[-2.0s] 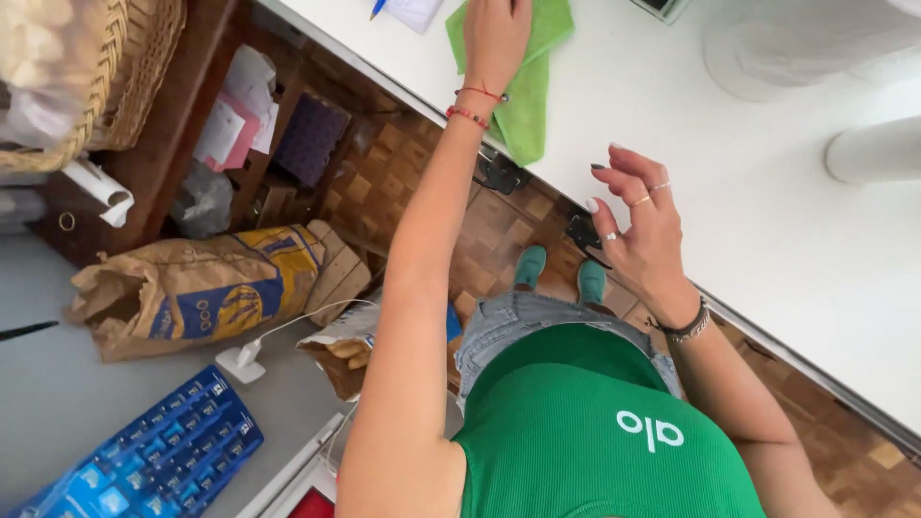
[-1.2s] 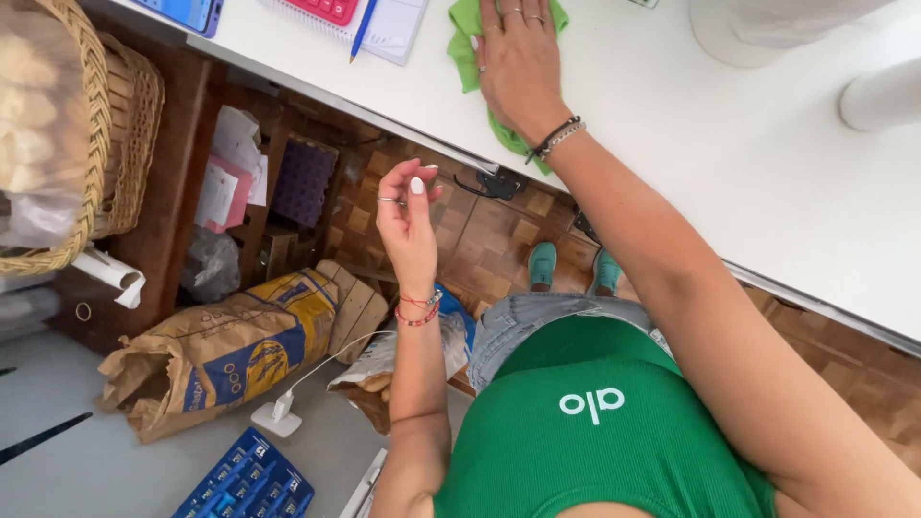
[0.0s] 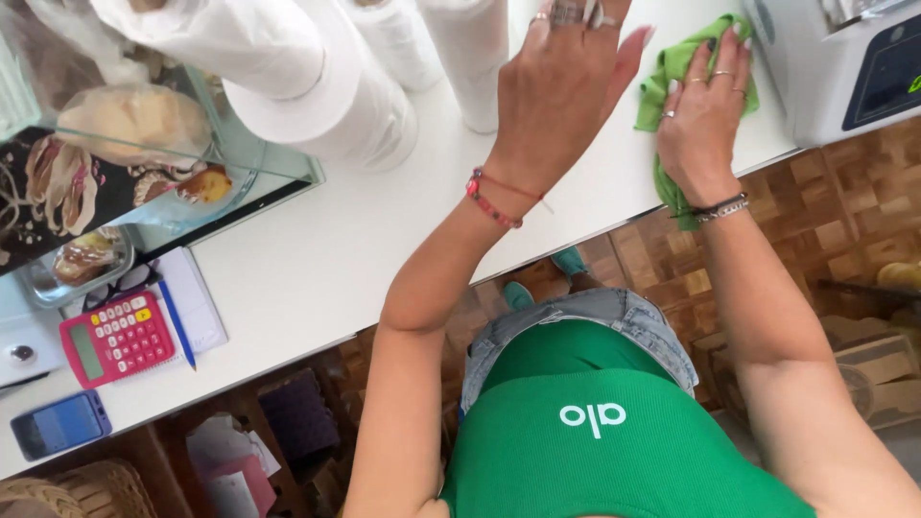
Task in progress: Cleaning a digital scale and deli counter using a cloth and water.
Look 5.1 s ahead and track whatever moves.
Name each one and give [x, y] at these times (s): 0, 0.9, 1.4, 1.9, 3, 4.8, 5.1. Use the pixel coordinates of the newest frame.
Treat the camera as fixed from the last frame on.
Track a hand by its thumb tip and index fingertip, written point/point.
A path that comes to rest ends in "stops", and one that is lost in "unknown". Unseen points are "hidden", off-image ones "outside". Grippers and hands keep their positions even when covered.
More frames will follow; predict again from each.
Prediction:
green cleaning cloth: [688, 101] outside outside outside [695, 109] outside [516, 11]
paper towel roll: hidden [529, 258] [428, 320] [296, 291] [260, 270] stops
slim roll of plastic bags: [469, 50] [469, 50] [469, 50] [469, 50] [469, 50] [425, 255] [414, 300]
left hand: [647, 26]/outside [527, 343]/[521, 316] [442, 394]/[410, 387] [304, 314]/[272, 323] [492, 180]/[436, 133] [485, 255]/[418, 232] [478, 282]/[411, 261]
right hand: [679, 83]/[708, 41] outside outside outside [676, 119]/[679, 82] outside [462, 27]/[458, 15]

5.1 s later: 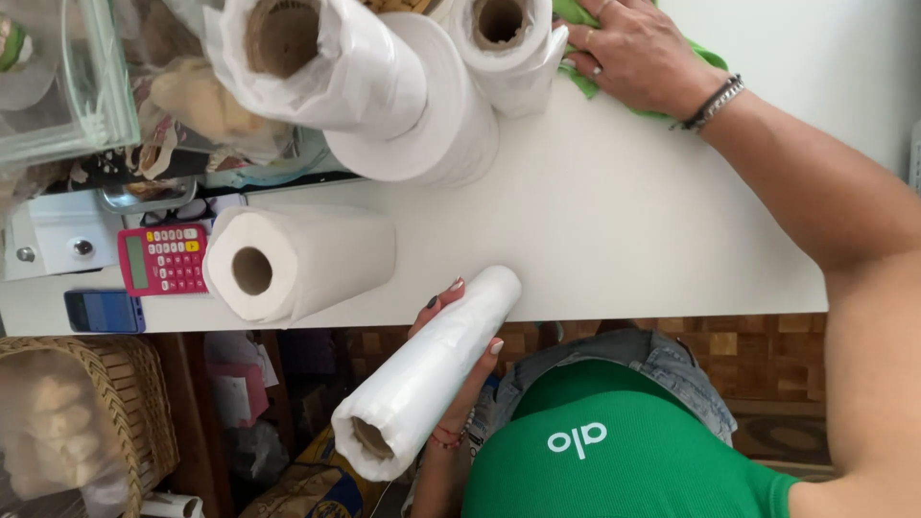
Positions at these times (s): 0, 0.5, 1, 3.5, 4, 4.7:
green cleaning cloth: [633, 55] [565, 187] [469, 228] [752, 201] [821, 281] [802, 268]
slim roll of plastic bags: [426, 371] [375, 437] [348, 476] [385, 259] stops
left hand: [496, 340]/[438, 301] [467, 380]/[407, 344] [457, 406]/[390, 370] [438, 258]/[400, 235] [440, 256]/[393, 225] [452, 255]/[404, 233]
right hand: [569, 55]/[569, 39] [531, 208]/[517, 178] [440, 246]/[421, 229] [802, 134]/[791, 155] [818, 286]/[827, 242] [739, 278]/[744, 244]

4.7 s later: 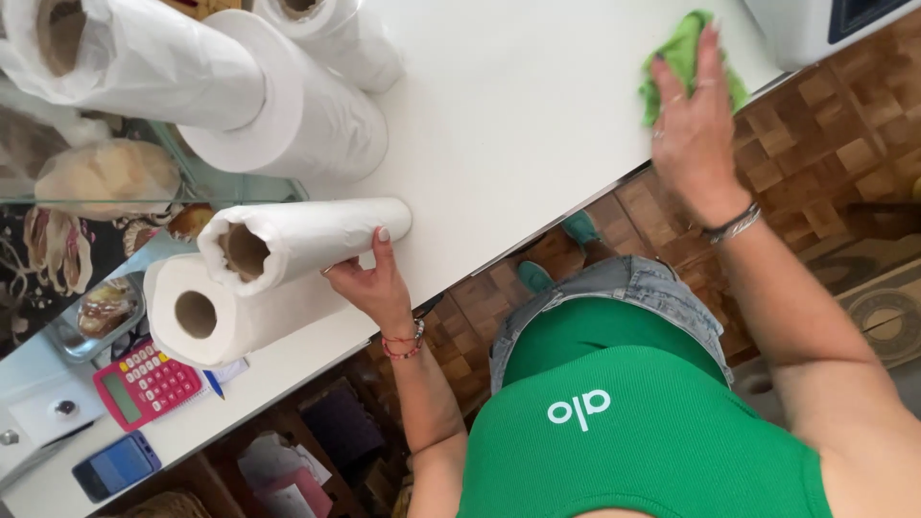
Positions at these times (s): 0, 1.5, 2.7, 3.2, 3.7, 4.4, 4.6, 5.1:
green cleaning cloth: [688, 72] [732, 126] [569, 131] [536, 112] [507, 96] [517, 255] [454, 264] [652, 59]
slim roll of plastic bags: [302, 239] [337, 95] [319, 444] [387, 429] [416, 455] [393, 305] [394, 141] [412, 69]
left hand: [388, 225]/[335, 226] [423, 144]/[373, 129] [413, 329]/[372, 324] [446, 329]/[404, 322] [422, 324]/[379, 315] [426, 278]/[386, 259] [438, 206]/[391, 187] [431, 92]/[369, 74]
right hand: [645, 114]/[631, 82] [748, 113]/[752, 110] [552, 158]/[565, 99] unknown

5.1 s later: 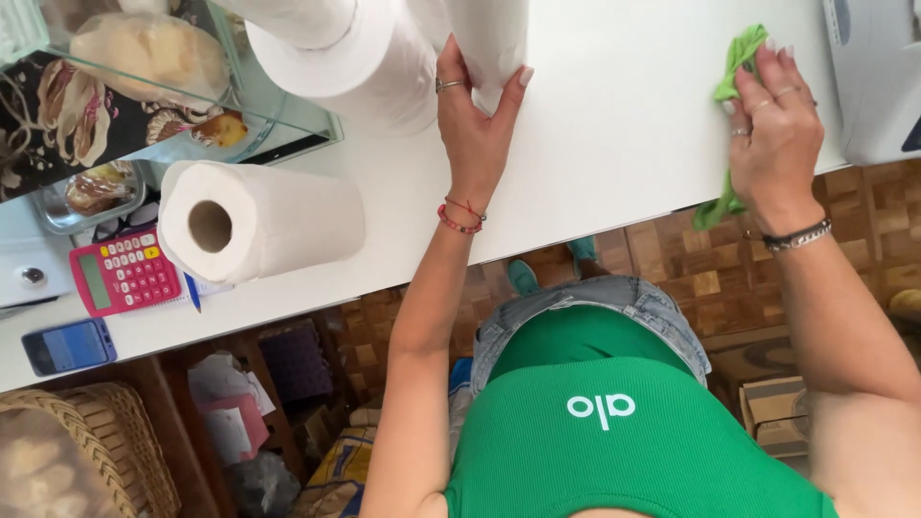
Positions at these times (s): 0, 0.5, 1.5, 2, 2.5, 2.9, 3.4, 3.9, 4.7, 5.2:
green cleaning cloth: [737, 108] [619, 86] [417, 199] [360, 213] [388, 248] [414, 279] [495, 189] [271, 317] [222, 321] [408, 261]
paper towel roll: [259, 220] [259, 220] [229, 309] [219, 450] [221, 487] [181, 430] [210, 502] [259, 500] [211, 480] [234, 246]
slim roll of plastic bags: [486, 36] [500, 47] [522, 72] stops
left hand: [521, 71]/[462, 31] [523, 86]/[451, 44] [255, 356]/[216, 372] [236, 498]/outside outside [187, 499]/[163, 515] outside outside outside [188, 289]/[150, 303]
right hand: [731, 95]/[738, 64] [573, 22]/[553, 6] [391, 194]/[371, 181] [310, 188]/[288, 197] unknown

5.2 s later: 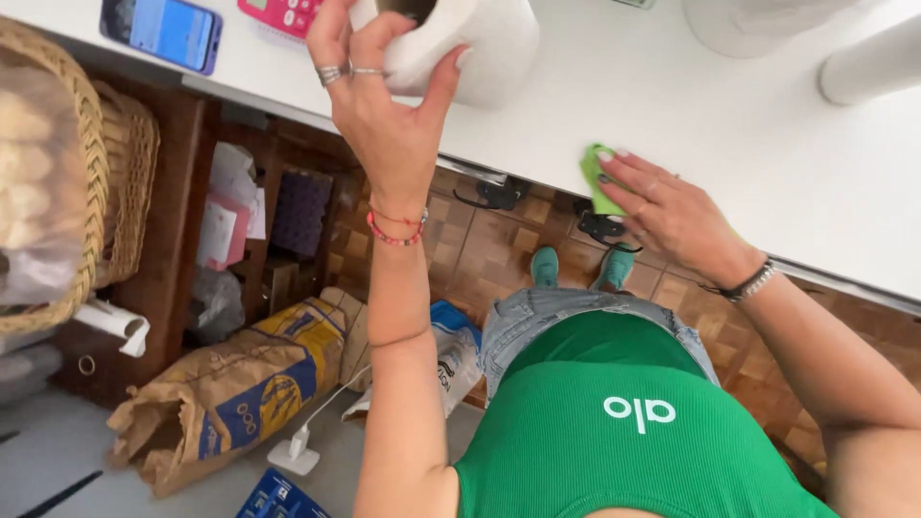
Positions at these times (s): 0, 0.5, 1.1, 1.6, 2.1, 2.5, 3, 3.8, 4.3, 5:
green cleaning cloth: [607, 180] [920, 315] [551, 186] [838, 291] outside outside outside outside outside outside
paper towel roll: [453, 43] outside outside outside outside hidden hidden hidden hidden hidden
left hand: [456, 45]/[409, 29] [475, 13]/outside [602, 151]/[594, 139] [750, 269]/[744, 252] outside outside outside outside outside outside
right hand: [621, 211]/[601, 181] outside [546, 219]/[539, 199] [827, 310]/[821, 297] outside outside outside outside outside outside

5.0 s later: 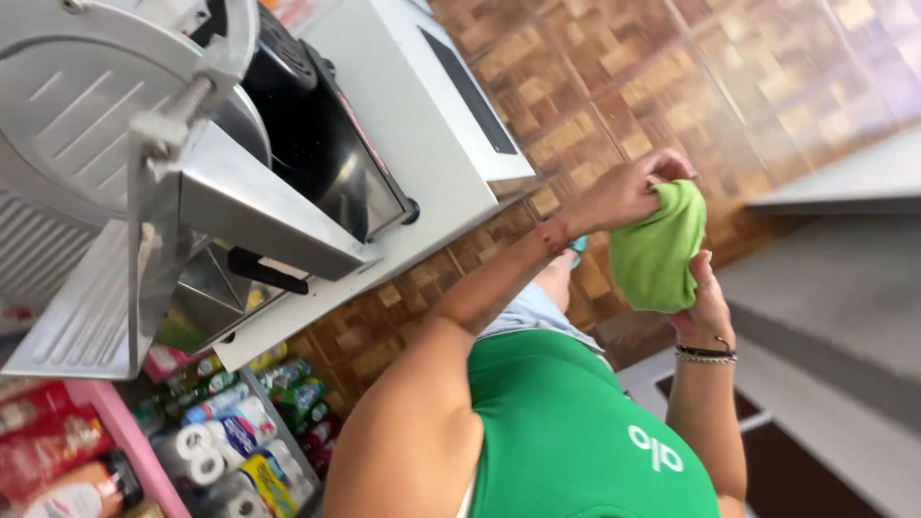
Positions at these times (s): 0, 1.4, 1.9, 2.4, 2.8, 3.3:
green cleaning cloth: [658, 248] outside outside outside outside outside
left hand: [676, 184]/[690, 175] outside outside outside outside outside
right hand: [709, 246]/[663, 224] outside unknown

